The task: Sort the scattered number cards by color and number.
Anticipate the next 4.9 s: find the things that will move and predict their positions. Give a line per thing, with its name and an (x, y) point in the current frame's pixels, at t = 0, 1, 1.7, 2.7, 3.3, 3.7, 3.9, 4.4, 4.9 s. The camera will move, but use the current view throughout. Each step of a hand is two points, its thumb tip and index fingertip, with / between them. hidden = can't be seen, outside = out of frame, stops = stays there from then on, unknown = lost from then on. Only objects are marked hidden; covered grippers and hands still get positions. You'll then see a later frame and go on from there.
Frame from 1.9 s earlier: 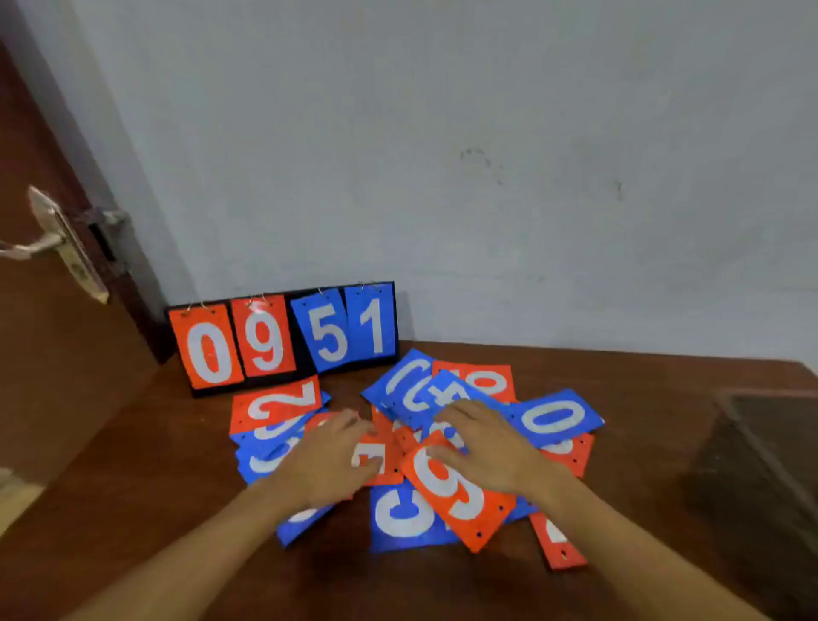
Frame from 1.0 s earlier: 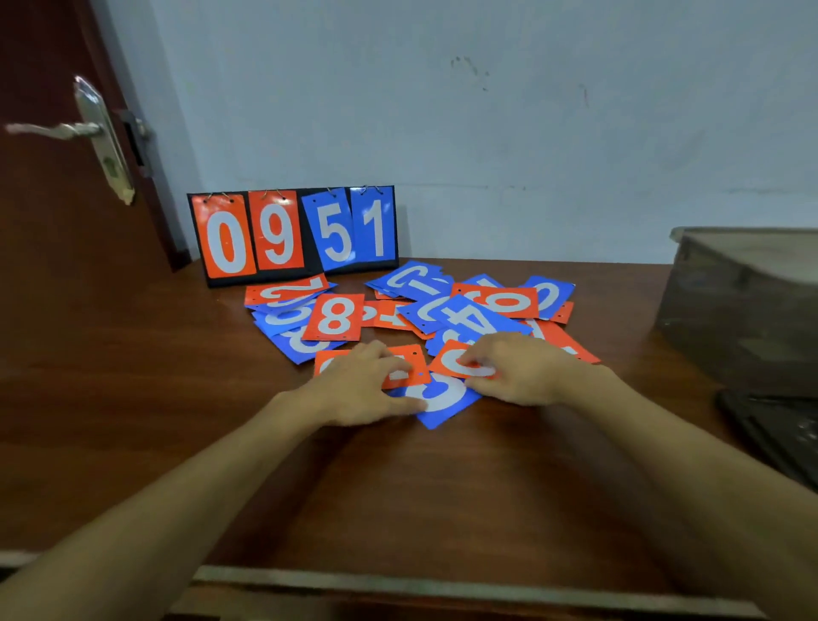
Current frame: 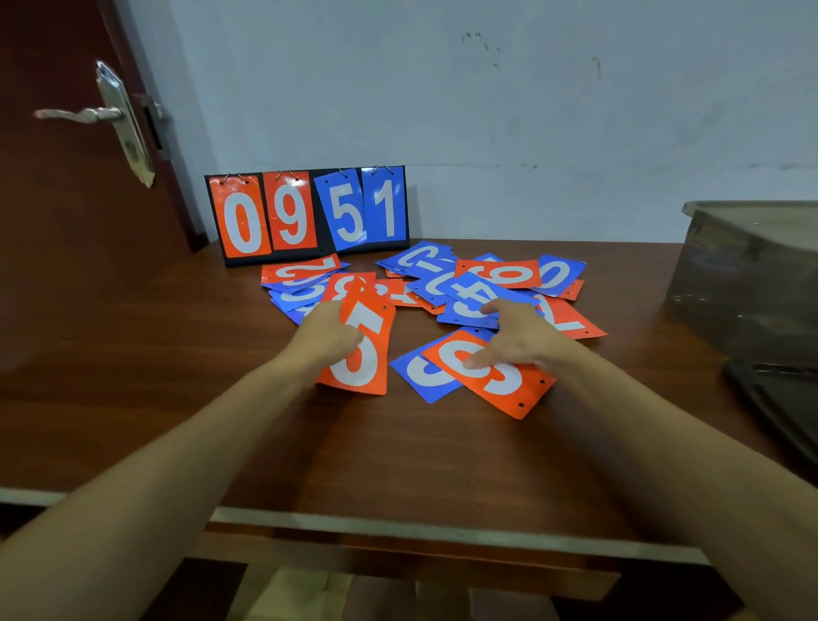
orange 6 card: (488, 373) (521, 342) (611, 291) (479, 376) (413, 343) stops
orange 5 card: (359, 342) (380, 356) (477, 337) (349, 331) (341, 310) (382, 315) (396, 337) (287, 363) (228, 332)
blue 5 card: (437, 365) (396, 334) (477, 318) (361, 317) (362, 303) (418, 305) (428, 324) (385, 427) (281, 433)
left hand: (357, 332)/(339, 309) (383, 317)/(370, 311) (468, 308)/(459, 300) (356, 303)/(343, 298) (354, 291)/(341, 283) (409, 298)/(390, 273) (406, 288)/(408, 293) (284, 324)/(283, 322) (222, 292)/(224, 289)
right hand: (464, 363)/(481, 310) (516, 323)/(527, 289) (617, 312)/(613, 299) (483, 349)/(494, 328) (434, 302)/(446, 286) (420, 269)/(439, 247) (448, 296)/(471, 275) (416, 389)/(418, 366) (303, 386)/(316, 362)

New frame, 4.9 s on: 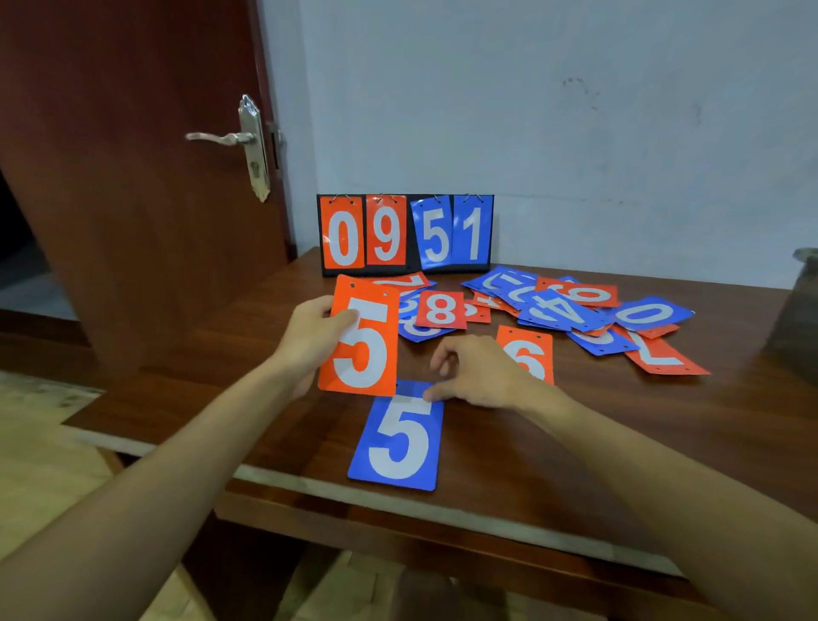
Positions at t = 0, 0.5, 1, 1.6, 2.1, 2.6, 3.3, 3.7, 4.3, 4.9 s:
orange 5 card: (360, 337) (464, 358) (472, 352) (457, 348) stops
blue 5 card: (400, 434) (398, 436) (424, 436) stops
orange 8 card: (441, 309) (441, 309) (441, 309) (441, 302) (421, 297) (433, 270) (530, 296) (588, 357) (568, 325) (647, 404)
blue 8 card: (422, 327) (422, 327) (422, 327) (417, 323) (400, 297) (423, 281) (522, 319) (520, 317) (561, 315) (544, 336)
left hand: (357, 301)/(357, 299) (444, 345)/(451, 345) (448, 414)/(461, 390) (422, 340)/(419, 308) (387, 298)/(391, 283) (409, 288)/(414, 264) (511, 292)/(514, 290) (521, 282)/(525, 287) (572, 301)/(560, 289) (552, 309)/(541, 310)
right hand: (420, 393)/(430, 372) (479, 315)/(481, 306) (475, 324)/(481, 314) (442, 310)/(441, 301) (416, 305)/(419, 290) (442, 252)/(441, 263) (549, 319)/(546, 293) (613, 330)/(594, 312) (595, 288)/(610, 259) (660, 372)/(657, 354)

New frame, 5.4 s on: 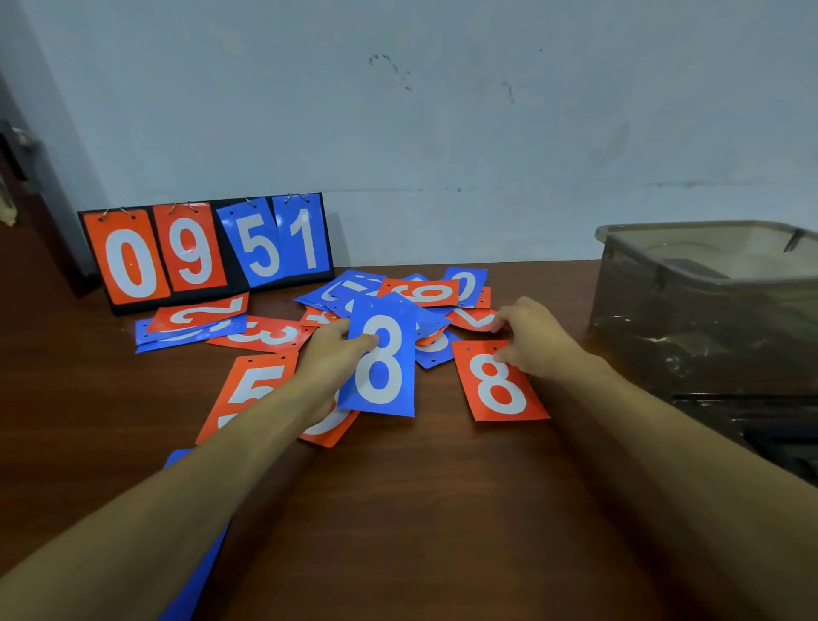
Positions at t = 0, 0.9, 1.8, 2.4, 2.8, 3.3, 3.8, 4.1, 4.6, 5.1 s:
blue 8 card: (380, 356) (541, 506) stops
orange 7 card: (474, 319) (474, 319) (478, 320) (489, 319) (530, 283) (454, 294) (387, 402) (381, 409) (421, 391) (421, 394)
blue 9 card: (435, 346) (435, 346) (432, 347) (422, 309) (421, 309) (374, 284) (314, 362) (333, 370) (340, 380) (330, 373)
left hand: (382, 329)/(372, 329) (420, 419)/(435, 420) (437, 367)/(437, 344) (416, 308)/(417, 307) (396, 272)/(403, 289) (348, 279)/(353, 252) (325, 297)/(336, 314) (371, 337)/(361, 317) (360, 346)/(352, 342) (344, 341)/(338, 338)
right hand: (493, 352)/(488, 328) (525, 465)/(528, 436) (488, 319)/(510, 316) (518, 311)/(516, 315) (580, 262)/(574, 258) (492, 294)/(499, 271) (390, 330)/(403, 302) (384, 314)/(390, 297) (436, 344)/(422, 319) (419, 360)/(417, 337)

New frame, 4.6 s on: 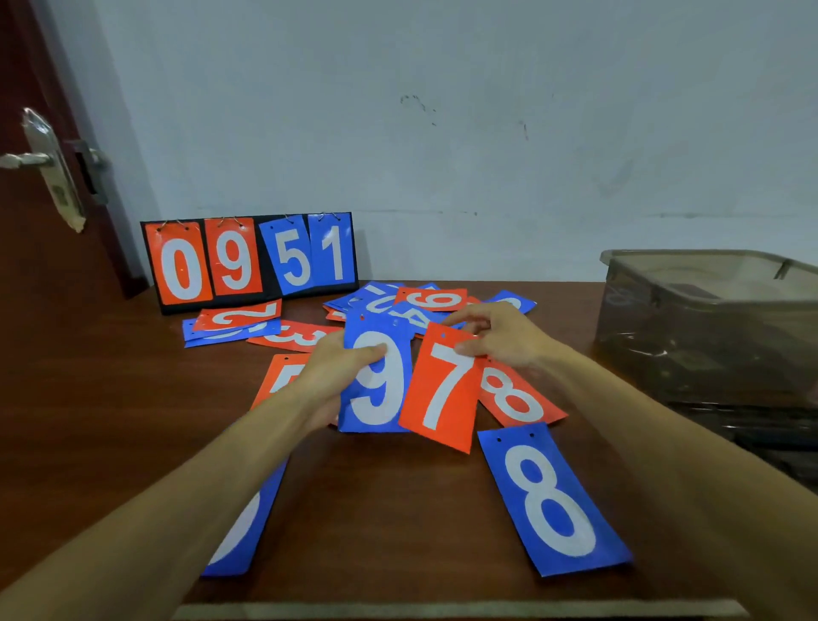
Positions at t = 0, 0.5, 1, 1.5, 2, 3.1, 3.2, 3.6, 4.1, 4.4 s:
blue 8 card: (551, 498) (551, 498) (551, 498) (528, 488) (531, 498) stops
blue 9 card: (376, 373) (365, 367) (510, 395) (641, 486) (626, 474) stops
blue 0 card: (509, 305) (509, 305) (509, 305) (509, 305) (509, 305) (478, 303) (464, 301) (402, 361) (320, 319) (246, 360)
orange 0 card: (503, 322) (503, 322) (503, 322) (503, 322) (503, 322) (439, 288) (422, 288) (364, 325) (259, 335) (226, 353)
left hand: (390, 346)/(382, 343) (374, 343)/(368, 340) (492, 353)/(495, 359) (528, 440)/(519, 402) (479, 353)/(490, 353) (480, 287)/(465, 297) (453, 312)/(432, 309) (373, 328)/(369, 307) (233, 297)/(256, 296) (235, 344)/(232, 326)
right hand: (456, 349)/(443, 326) (438, 364)/(436, 344) (511, 340)/(504, 328) (601, 423)/(601, 413) (519, 356)/(527, 351) (493, 323)/(475, 301) (474, 338)/(456, 314) (405, 334)/(416, 280) (339, 334)/(334, 317) (280, 348)/(297, 332)

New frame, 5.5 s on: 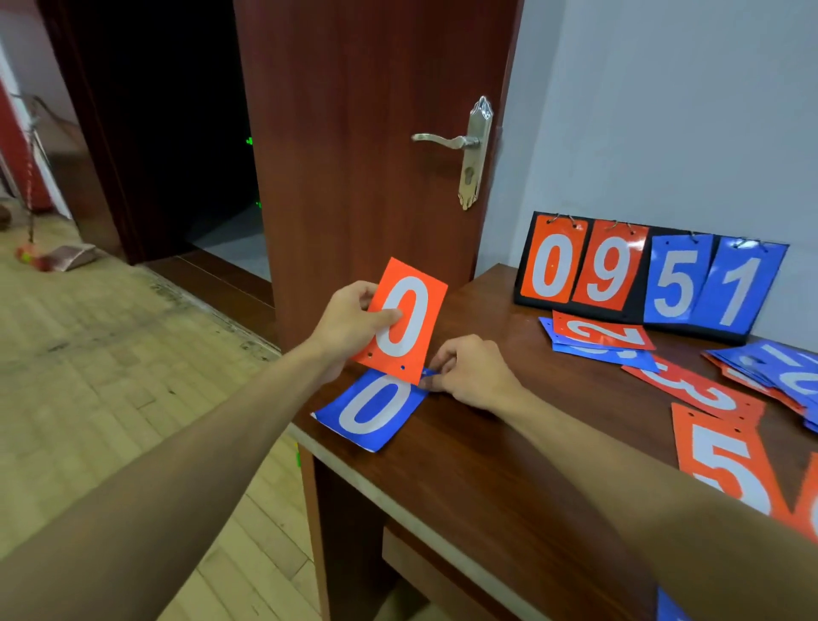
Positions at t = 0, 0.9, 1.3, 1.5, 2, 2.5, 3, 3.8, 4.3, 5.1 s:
blue 0 card: (373, 405) (390, 398) stops
orange 0 card: (401, 320) (512, 351) (467, 330) (449, 338) (434, 341) stops
orange 2 card: (602, 332) (602, 332) (602, 332) (602, 332) (602, 332) (607, 328) (602, 331) (693, 283) outside (769, 431)
blue 6 card: (594, 346) (594, 346) (594, 346) (594, 346) (594, 346) (594, 335) (593, 342) (663, 267) outside (628, 377)
blue 6 card: (601, 355) (601, 355) (601, 355) (601, 355) (601, 355) (601, 355) (604, 350) (656, 287) outside (607, 368)
left hand: (403, 306)/(394, 294) (481, 311)/(481, 315) (442, 327)/(433, 316) (430, 318)/(428, 299) (530, 329)/(531, 325) (576, 321)/(548, 307) (581, 328)/(551, 317) (646, 247)/(639, 205) outside (613, 347)/(602, 330)
right hand: (416, 382)/(429, 375) (546, 370)/(539, 339) (505, 323)/(510, 313) (484, 329)/(484, 321) (601, 332)/(596, 332) (630, 352)/(614, 343) (621, 361)/(610, 347) (666, 281)/(692, 233) outside (778, 381)/(777, 374)

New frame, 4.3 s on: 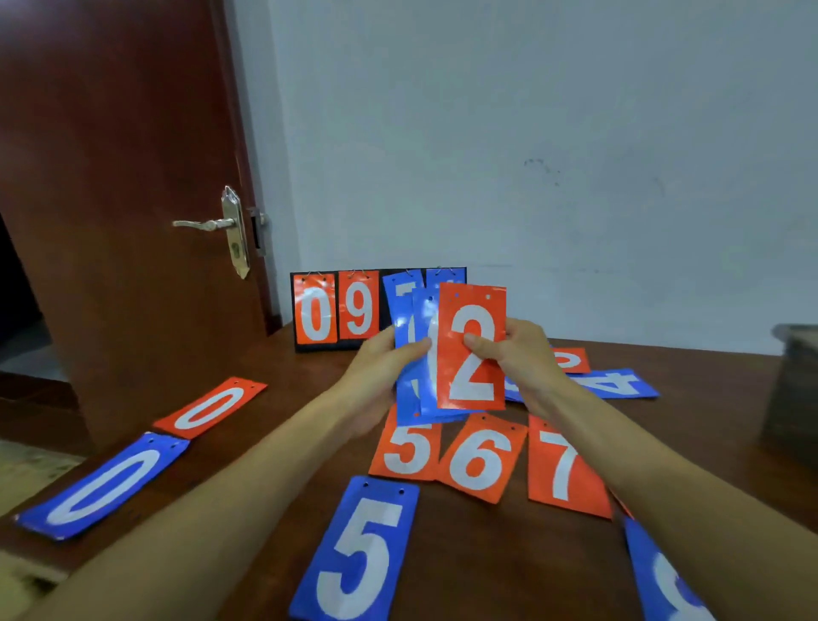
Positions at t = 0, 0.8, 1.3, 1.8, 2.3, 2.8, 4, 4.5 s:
orange 2 card: (472, 347) (380, 411) (296, 426) stops
blue 6 card: (438, 352) (279, 404) (228, 380) (251, 392) (285, 410) (404, 440) (494, 593) (486, 601)
blue 6 card: (419, 356) (248, 402) (198, 382) (214, 388) (227, 396) (339, 441) (417, 438) (408, 437)
left hand: (428, 341)/(437, 328) (295, 377)/(284, 366) (240, 369)/(236, 360) (265, 377)/(260, 368) (280, 370)/(284, 371) (377, 404)/(378, 398) (423, 408)/(426, 403) (411, 390)/(412, 384)
right hand: (464, 338)/(467, 328) (419, 370)/(420, 365) (334, 405)/(341, 392) (324, 359)/(327, 358) (330, 364)/(340, 356) (441, 388)/(448, 375) (499, 525)/(502, 502) (461, 431)/(479, 444)

